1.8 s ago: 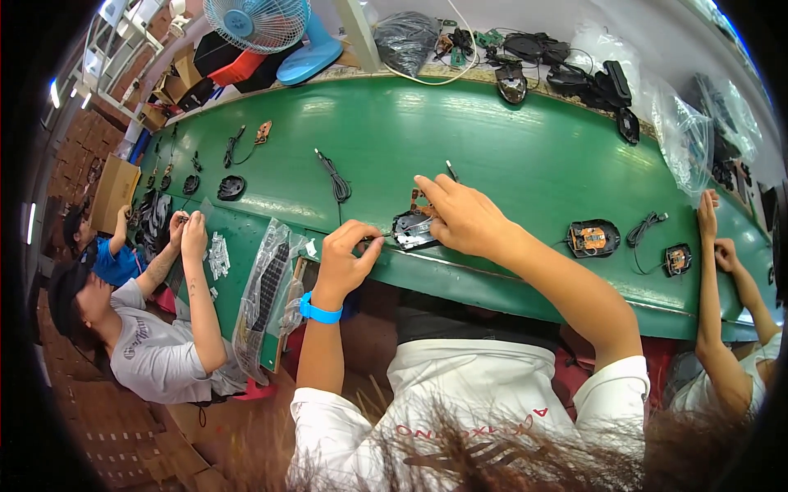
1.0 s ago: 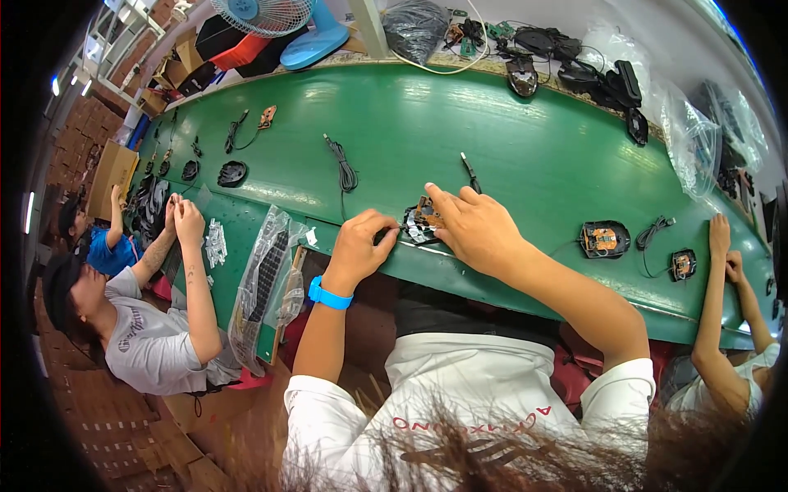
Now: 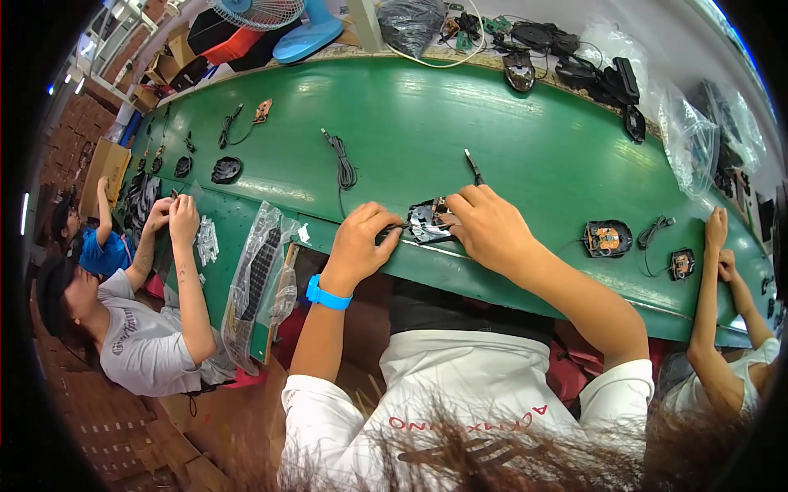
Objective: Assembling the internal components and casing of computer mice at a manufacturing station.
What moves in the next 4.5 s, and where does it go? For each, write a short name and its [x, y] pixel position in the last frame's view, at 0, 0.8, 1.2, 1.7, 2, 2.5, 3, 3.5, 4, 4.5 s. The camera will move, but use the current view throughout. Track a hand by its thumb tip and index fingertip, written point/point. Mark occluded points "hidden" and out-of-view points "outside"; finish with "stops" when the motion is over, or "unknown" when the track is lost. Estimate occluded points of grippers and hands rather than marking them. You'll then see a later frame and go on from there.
black mouse bottom shell: [437, 220] [444, 224] [447, 223] [453, 226] [454, 227] [456, 228] [461, 230] [465, 233] [468, 235] [479, 232]
orange circuit board with USB cable: [446, 213] [456, 221] [457, 215] [458, 211] [462, 213] [454, 226] [457, 229] [461, 234] [463, 236] [481, 231]
left hand: [396, 231]/[396, 222] [427, 255]/[424, 231] [428, 257]/[429, 232] [431, 261]/[435, 235] [438, 266]/[445, 236] [442, 270]/[450, 240] [440, 275]/[452, 246] [433, 284]/[450, 253] [434, 273]/[446, 245] [461, 260]/[471, 239]
right hand: [453, 229]/[452, 209] [473, 235]/[472, 223] [474, 229]/[470, 217] [476, 225]/[470, 210] [479, 226]/[473, 212] [479, 237]/[462, 229] [486, 239]/[461, 232] [490, 252]/[467, 236] [497, 261]/[472, 239] [511, 259]/[491, 237]

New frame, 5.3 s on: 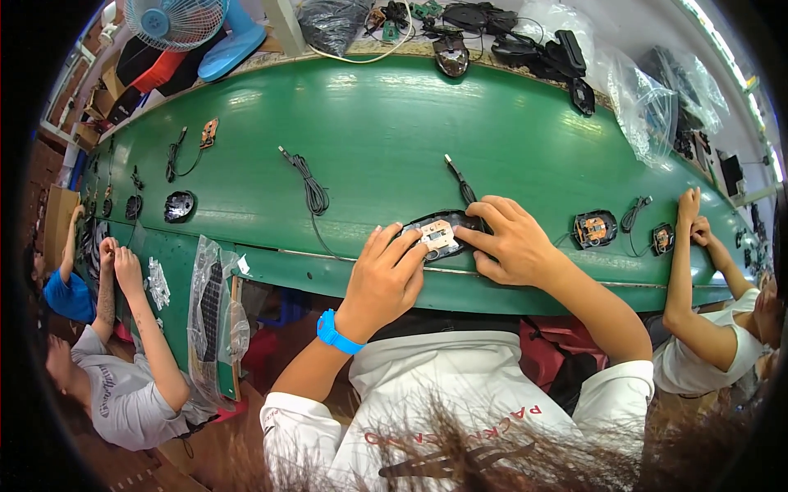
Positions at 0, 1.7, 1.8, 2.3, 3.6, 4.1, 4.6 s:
black mouse bottom shell: [442, 235] [445, 238] [450, 238] [453, 215] [483, 221] stops
orange circuit board with USB cable: [440, 237] [448, 240] [451, 240] [452, 215] [475, 222] stops
left hand: [414, 265]/[427, 245] [429, 268]/[438, 250] [432, 267]/[440, 248] [423, 236]/[436, 218] [528, 464]/[545, 456] [514, 488]/[533, 481] [517, 444]/[543, 437]
right hand: [480, 253]/[461, 230] [474, 265]/[455, 251] [479, 253]/[464, 240] [507, 235]/[486, 219] [365, 374]/[351, 369] [348, 377]/[333, 367] [354, 366]/[339, 362]

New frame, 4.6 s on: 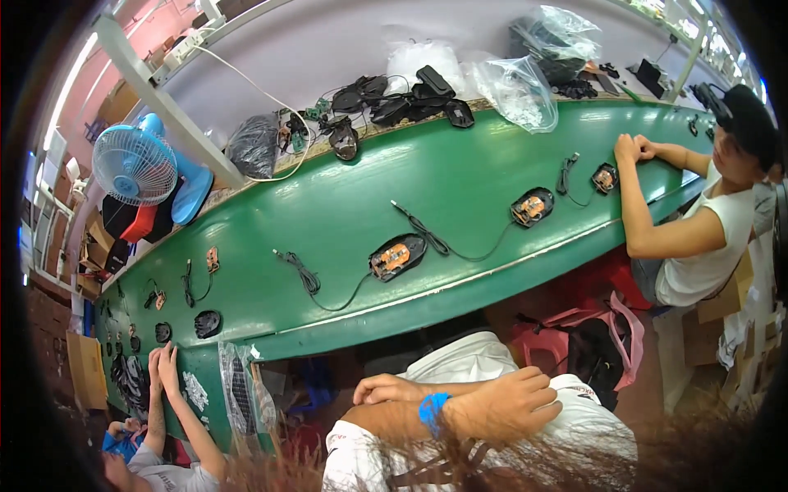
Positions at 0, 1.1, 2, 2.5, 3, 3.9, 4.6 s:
left hand: [526, 413]/[546, 396] [520, 378]/[532, 373] [432, 328]/[436, 316] [344, 303]/[342, 298] [354, 318]/[355, 314] [355, 318]/[357, 313] [348, 327]/[350, 322]
right hand: [369, 399]/[359, 402] [420, 343]/[410, 340] [449, 253]/[440, 245] [516, 97]/[519, 96] [525, 105]/[525, 95] [541, 103]/[534, 101] [538, 116]/[534, 114]

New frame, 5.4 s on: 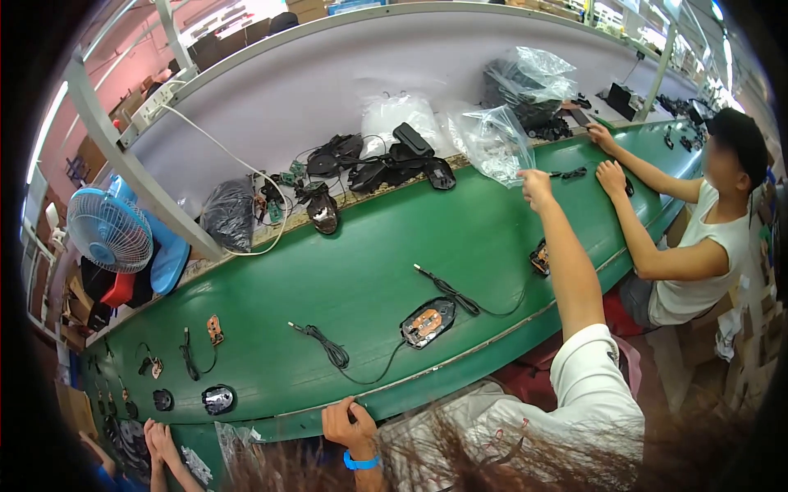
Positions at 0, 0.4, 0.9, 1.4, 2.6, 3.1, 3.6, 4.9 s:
black mouse bottom shell: [219, 400] [219, 400] [219, 400] [219, 400] [219, 400] [219, 400] [230, 394] [321, 390]
left hand: [349, 406]/[350, 400] [349, 407]/[349, 402] [349, 405]/[350, 400] [362, 396]/[363, 393] [415, 396]/[403, 379] [394, 411]/[365, 385] [251, 381]/[222, 371] [346, 387]/[298, 362]
right hand: [522, 172]/[514, 171] [525, 145]/[526, 142] [515, 176]/[511, 165] [430, 338]/[408, 340] [413, 406]/[382, 401] [408, 399]/[393, 398] [411, 403]/[397, 405] [414, 400]/[402, 399]

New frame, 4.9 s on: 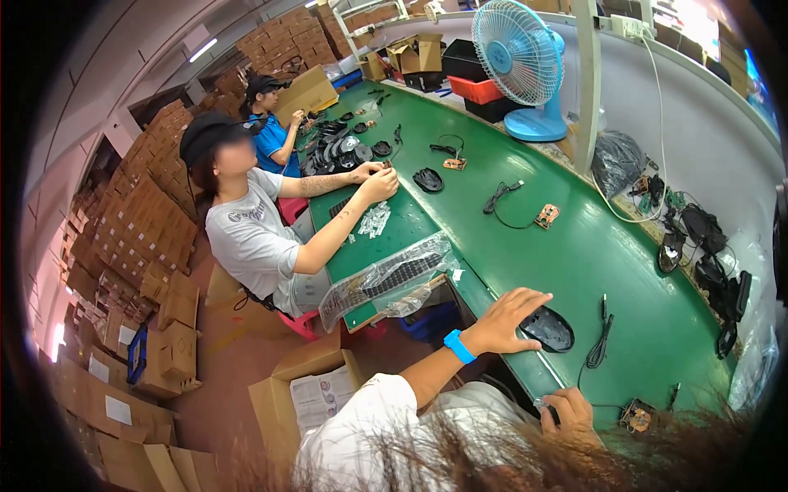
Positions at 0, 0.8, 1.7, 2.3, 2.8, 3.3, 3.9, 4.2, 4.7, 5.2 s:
black mouse bottom shell: [545, 327] [556, 319] [557, 319] [568, 328] [576, 331] [579, 344] stops
orange circuit board with USB cable: [547, 216] [547, 216] [547, 216] [547, 216] [547, 216] [547, 216] [562, 243] [565, 256] [563, 271] [568, 299]
small clear plastic lens: [539, 403] [562, 369] [559, 329] [574, 344] stops
left hand: [540, 345]/[551, 293] [541, 347]/[554, 293] [537, 349]/[559, 314] [539, 362]/[558, 338] [539, 361]/[559, 338] [531, 241]/[534, 219] [526, 240]/[521, 241] [516, 243]/[512, 245] [540, 246]/[537, 243] [560, 257]/[570, 242]
right hand: [546, 410]/[549, 401] [568, 381]/[572, 375] [570, 345]/[573, 334] [590, 388]/[592, 381] [590, 396]/[593, 389] [602, 393]/[604, 388] [581, 323]/[592, 308] [557, 281]/[569, 258] [562, 267]/[560, 252] [578, 273]/[569, 273]

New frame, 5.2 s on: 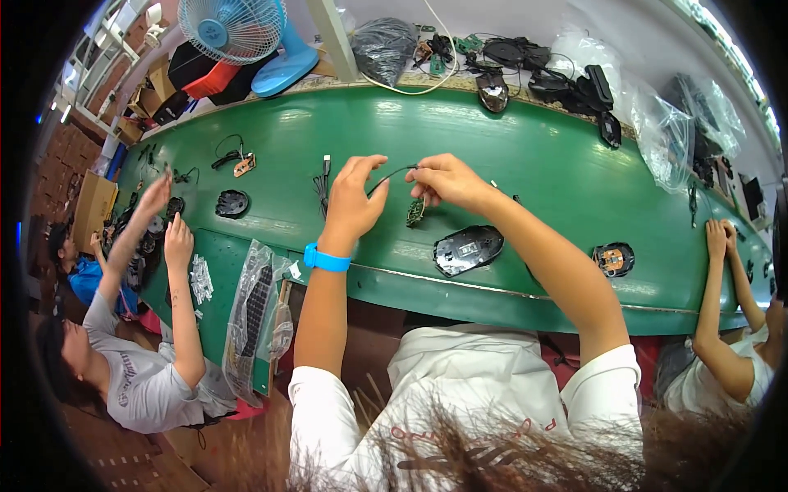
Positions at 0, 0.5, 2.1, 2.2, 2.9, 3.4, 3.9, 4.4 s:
black mouse bottom shell: [468, 250] [468, 250] [468, 250] [468, 250] [468, 250] [468, 250] [468, 250] [510, 252]
orange circuit board with USB cable: [416, 212] [380, 223] [494, 244] [494, 244] [504, 238] [501, 241] [500, 252] [512, 244]
left hand: [382, 173]/[381, 152] [348, 218]/[360, 200] [440, 276]/[442, 271] [442, 277]/[445, 271] [448, 277]/[450, 271] [452, 275]/[453, 271] [456, 276]/[451, 277] [476, 292]/[484, 272]
right hand: [413, 173]/[405, 180] [404, 207]/[405, 200] [505, 267]/[508, 257] [505, 267]/[509, 256] [513, 260]/[517, 250] [513, 266]/[515, 255] [510, 275]/[513, 267] [524, 260]/[512, 248]

